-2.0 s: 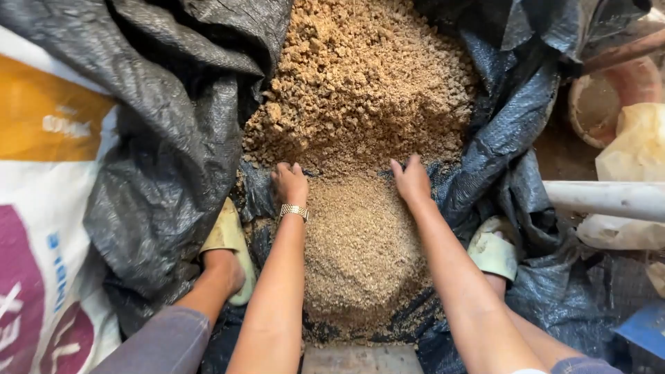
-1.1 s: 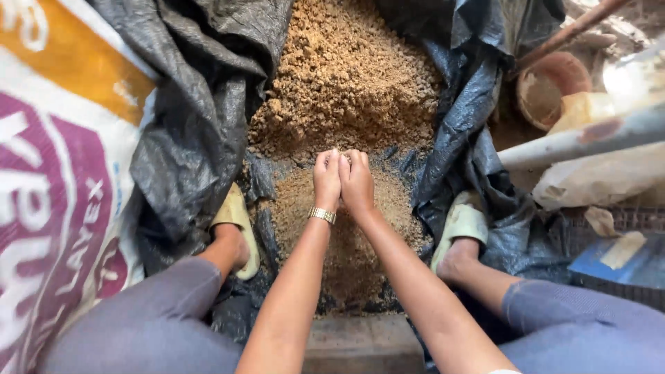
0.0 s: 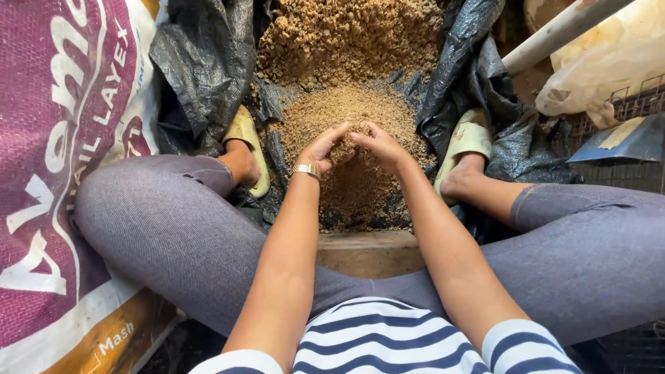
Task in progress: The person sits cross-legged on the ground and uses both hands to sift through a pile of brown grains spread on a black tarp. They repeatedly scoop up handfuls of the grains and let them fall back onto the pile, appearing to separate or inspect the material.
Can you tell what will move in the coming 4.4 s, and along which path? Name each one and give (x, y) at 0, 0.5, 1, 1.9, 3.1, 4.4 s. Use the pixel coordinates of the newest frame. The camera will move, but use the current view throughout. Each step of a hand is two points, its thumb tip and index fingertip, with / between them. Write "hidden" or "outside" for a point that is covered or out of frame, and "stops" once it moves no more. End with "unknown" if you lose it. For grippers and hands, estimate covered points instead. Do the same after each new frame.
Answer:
left hand: (347, 118)/(333, 126) (341, 129)/(339, 134) (350, 133)/(344, 132) (342, 132)/(338, 133) (342, 146)/(347, 142) (316, 161)/(317, 164)
right hand: (352, 134)/(365, 122) (358, 129)/(361, 131) (366, 144)/(366, 128) (378, 143)/(371, 132) (352, 140)/(357, 138) (345, 129)/(349, 131)

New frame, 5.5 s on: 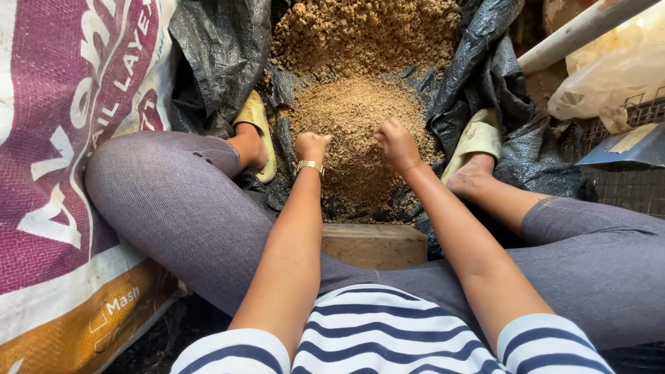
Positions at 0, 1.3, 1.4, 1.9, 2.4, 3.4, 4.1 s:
brown grain feed: (353, 139) (364, 138) (365, 140) (374, 139) (367, 138) (370, 146) (366, 153)
left hand: (330, 139)/(327, 142) (337, 162)/(337, 170) (339, 158)/(334, 150) (362, 154)/(362, 131) (359, 140)/(357, 140) (335, 177)/(328, 184) (343, 224)/(337, 225)
right hand: (371, 135)/(376, 135) (384, 130)/(389, 132) (400, 130)/(400, 121) (377, 151)/(380, 132) (373, 129)/(383, 144) (395, 193)/(406, 199) (379, 226)/(384, 228)

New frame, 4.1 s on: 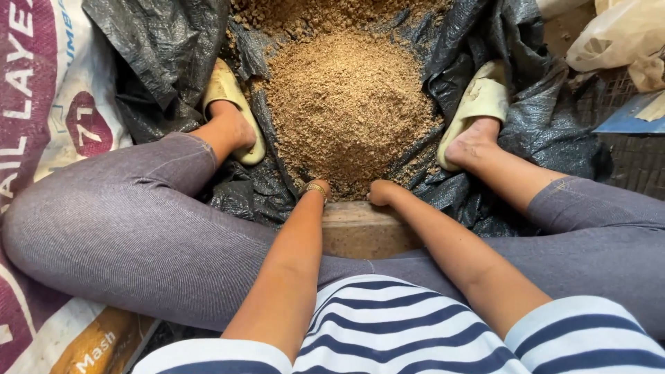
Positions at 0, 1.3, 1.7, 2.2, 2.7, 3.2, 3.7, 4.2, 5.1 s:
brown grain feed: (349, 116) (348, 115) (349, 114) (346, 133) (349, 121) stops
left hand: (330, 196)/(324, 197) (332, 196)/(328, 201) (345, 172)/(345, 177) (358, 142)/(358, 120) (345, 109)/(349, 105) (340, 112)/(340, 119) (332, 111)/(337, 125) (330, 120)/(329, 120) (336, 112)/(333, 125)
right hand: (368, 195)/(373, 196) (330, 195)/(331, 195) (348, 161)/(342, 161) (359, 146)/(355, 118) (364, 108)/(360, 105) (364, 130)/(360, 113) (365, 117)/(362, 113) (353, 131)/(353, 126) (362, 114)/(368, 122)

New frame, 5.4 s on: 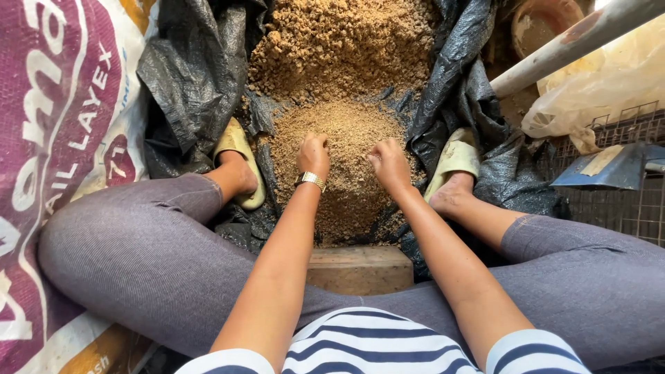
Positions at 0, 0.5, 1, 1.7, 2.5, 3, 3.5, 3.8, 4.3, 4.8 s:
brown grain feed: (346, 160) (343, 159) (343, 163) (350, 162) (345, 153) (340, 138) (329, 112) (338, 125) (342, 145) (339, 160)
left hand: (326, 146)/(326, 140) (323, 156)/(324, 150) (327, 138)/(325, 155) (326, 142)/(323, 135) (331, 130)/(328, 146) (290, 103)/(286, 106) (322, 79)/(325, 81) (330, 94)/(335, 104) (339, 126)/(344, 144) (345, 148)/(340, 144)
right hand: (368, 157)/(373, 153) (366, 165)/(366, 157) (355, 182)/(360, 175) (386, 151)/(388, 141) (359, 128)/(375, 136) (365, 88)/(376, 96) (324, 78)/(328, 89) (333, 93)/(336, 99) (340, 128)/(345, 137) (344, 152)/(346, 142)

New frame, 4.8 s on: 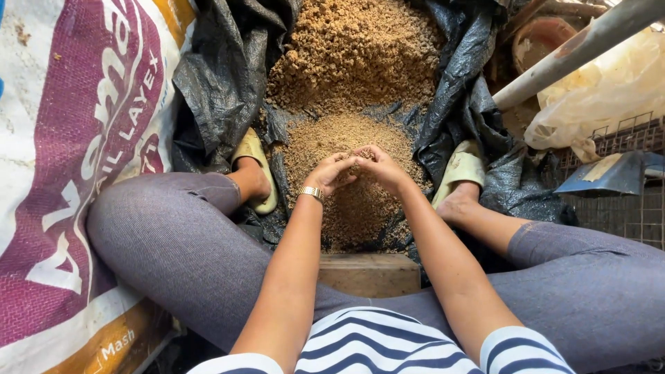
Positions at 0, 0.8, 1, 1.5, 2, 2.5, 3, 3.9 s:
left hand: (357, 157)/(351, 154) (336, 146)/(352, 159) (342, 160)/(347, 157) (344, 149)/(347, 156) (342, 154)/(348, 159) (341, 167)/(348, 157) (334, 151)/(339, 160) (317, 161)/(318, 162)
right hand: (355, 160)/(357, 151) (357, 167)/(354, 158) (364, 164)/(362, 155) (359, 157)/(363, 165) (360, 156)/(368, 165) (370, 165)/(367, 154) (361, 160)/(363, 165) (364, 164)/(366, 162)

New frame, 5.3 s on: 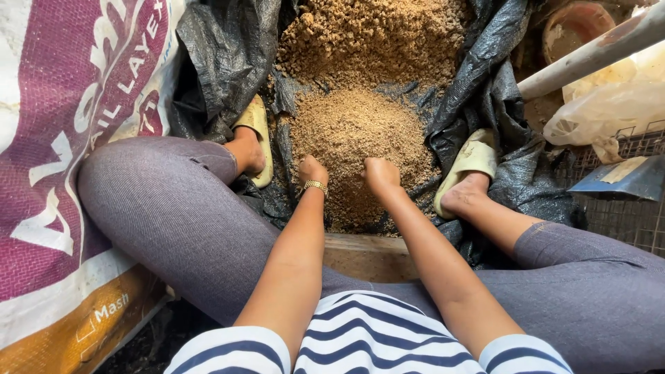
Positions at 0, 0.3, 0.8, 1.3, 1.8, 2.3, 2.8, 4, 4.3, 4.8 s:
brown grain feed: (355, 152) (352, 154) (353, 155) (353, 154) (353, 149) (358, 147) (357, 126) (353, 153) (353, 155) (356, 160)
left hand: (312, 160)/(320, 167) (320, 161)/(321, 167) (329, 149)/(327, 160) (336, 140)/(335, 139) (337, 121)/(337, 133) (308, 109)/(309, 108) (333, 79)/(328, 80) (347, 129)/(355, 136) (346, 140)/(347, 137) (333, 130)/(335, 145)
right hand: (360, 179)/(365, 176) (366, 162)/(373, 169) (368, 157)/(372, 156) (358, 168)/(359, 143) (348, 160)/(357, 135) (363, 139)/(365, 130) (370, 76)/(383, 82) (365, 131)/(363, 129) (362, 149)/(362, 142) (380, 136)/(375, 158)

